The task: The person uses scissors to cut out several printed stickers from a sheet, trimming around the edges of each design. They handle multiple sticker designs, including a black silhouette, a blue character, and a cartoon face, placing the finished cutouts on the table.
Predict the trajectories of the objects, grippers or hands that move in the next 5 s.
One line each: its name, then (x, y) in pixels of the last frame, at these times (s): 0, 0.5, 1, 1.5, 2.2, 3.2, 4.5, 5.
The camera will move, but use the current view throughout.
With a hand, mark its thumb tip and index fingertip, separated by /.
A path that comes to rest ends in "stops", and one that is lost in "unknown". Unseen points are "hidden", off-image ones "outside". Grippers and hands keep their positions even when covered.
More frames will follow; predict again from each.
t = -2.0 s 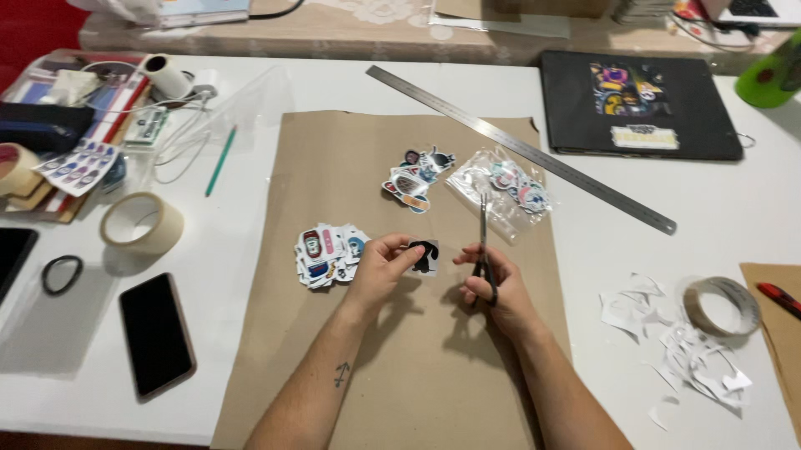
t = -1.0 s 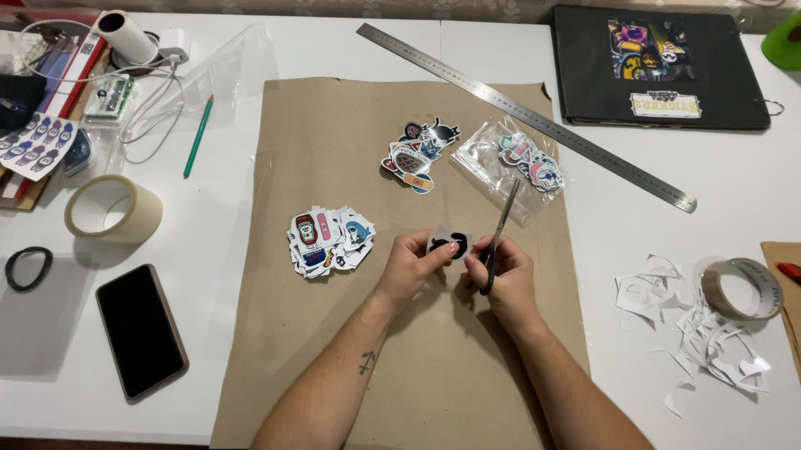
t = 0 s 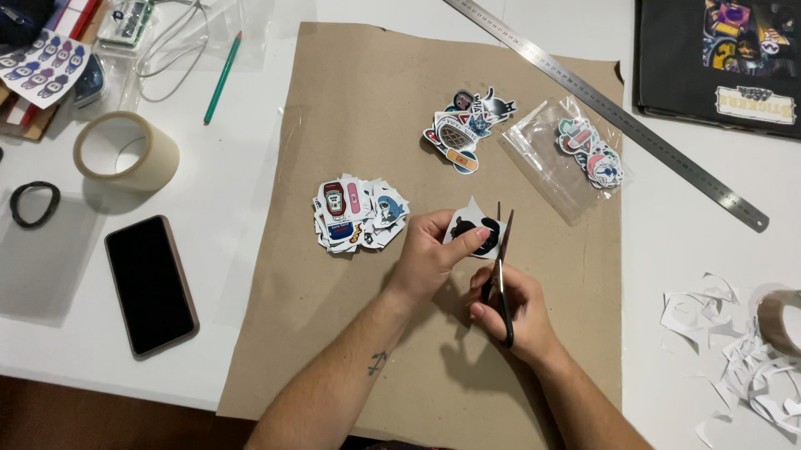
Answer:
left hand: (487, 232)/(478, 236) (489, 239)/(478, 246) (491, 242)/(484, 246) (492, 245)/(486, 248) (494, 247)/(488, 249) (485, 239)/(479, 236) (479, 226)/(477, 230) (482, 234)/(483, 236)

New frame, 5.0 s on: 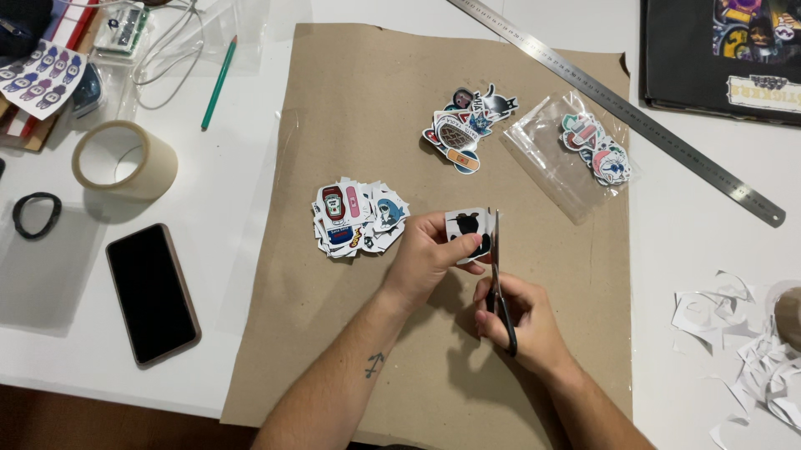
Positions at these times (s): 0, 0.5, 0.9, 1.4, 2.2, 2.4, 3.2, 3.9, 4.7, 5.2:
black cat silhouette sticker: (469, 234) (474, 240) (474, 238) (493, 227) (494, 232) (493, 231) (489, 231) (497, 236) (495, 242) (501, 243)
left hand: (483, 237)/(484, 239) (486, 247)/(491, 241) (485, 245)/(490, 239) (498, 244)/(495, 254) (494, 243)/(491, 252) (492, 241)/(489, 248) (480, 226)/(477, 239) (489, 239)/(483, 250) (485, 234)/(487, 234) (492, 241)/(493, 242)

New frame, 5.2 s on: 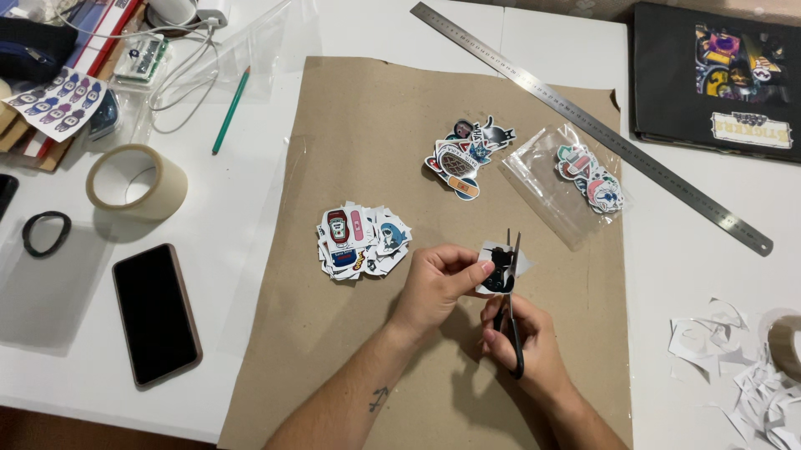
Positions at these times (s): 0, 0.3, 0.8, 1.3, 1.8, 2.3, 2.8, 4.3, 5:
black-handled scissors: (508, 304) (510, 300) (524, 297) (528, 297) (512, 302) stops
black cat silhouette sticker: (499, 267) (501, 269) (469, 238) (490, 262) (502, 274) (503, 277) (502, 279) (497, 290) (493, 285)
left hand: (490, 265)/(491, 266) (495, 270)/(494, 277) (460, 239)/(459, 239) (483, 262)/(485, 260) (496, 273)/(495, 278) (497, 278)/(495, 282) (497, 278)/(494, 284) (494, 268)/(496, 274) (491, 261)/(494, 266)
right hand: (481, 330)/(486, 325) (484, 325)/(489, 323) (488, 325)/(495, 312) (497, 327)/(502, 315) (486, 335)/(491, 326) stops

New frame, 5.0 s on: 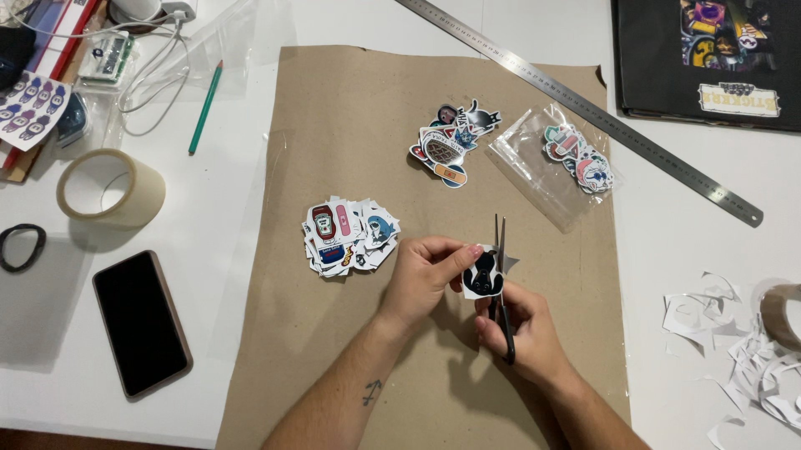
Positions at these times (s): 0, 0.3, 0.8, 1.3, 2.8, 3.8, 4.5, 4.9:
black cat silhouette sticker: (483, 273) (468, 270) (486, 250) (474, 249) (466, 250) stops
left hand: (480, 248)/(484, 253) (472, 243)/(475, 244) (495, 263)/(491, 257) (479, 256)/(475, 259) (479, 252)/(476, 253) (480, 259)/(476, 261) (476, 251)/(475, 252) (480, 258)/(477, 258)

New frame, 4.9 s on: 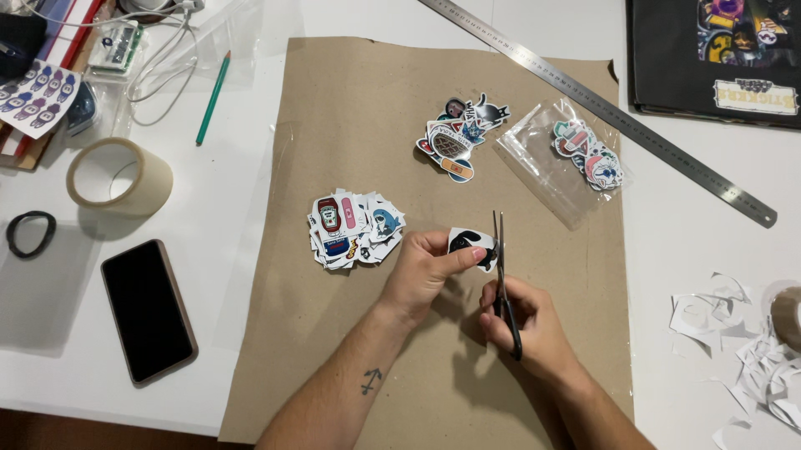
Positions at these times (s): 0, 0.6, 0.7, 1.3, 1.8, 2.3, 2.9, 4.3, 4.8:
black cat silhouette sticker: (472, 249) (476, 255) (474, 253) (468, 243) (465, 236) (459, 222) (467, 217) (491, 237) (491, 236)
left hand: (486, 253)/(483, 252) (487, 258)/(492, 248) (488, 258)/(491, 246) (481, 247)/(477, 251) (477, 241)/(472, 243) (467, 235)/(464, 221) (462, 232)/(459, 220) (481, 250)/(470, 234) (482, 251)/(470, 235)
right hand: (477, 314)/(486, 311) (479, 314)/(486, 309) (481, 315)/(487, 310) (478, 316)/(487, 313) (475, 319)/(484, 316) (514, 318)/(492, 317) (462, 319)/(473, 309) stops

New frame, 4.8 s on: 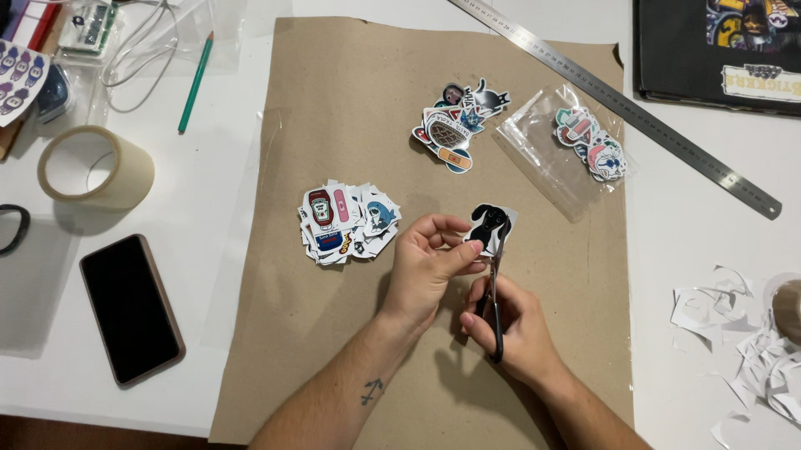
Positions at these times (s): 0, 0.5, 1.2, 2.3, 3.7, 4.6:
black cat silhouette sticker: (489, 230) (491, 229) (499, 237) (493, 235) (489, 245) (495, 250)
left hand: (480, 245)/(467, 229) (475, 238)/(461, 218) (480, 243)/(463, 219) (489, 256)/(474, 224) (485, 243)/(485, 241) (496, 257)/(495, 260)
right hand: (459, 314)/(473, 309) (462, 318)/(474, 315) (466, 324)/(474, 317) (472, 315)/(482, 311) stops

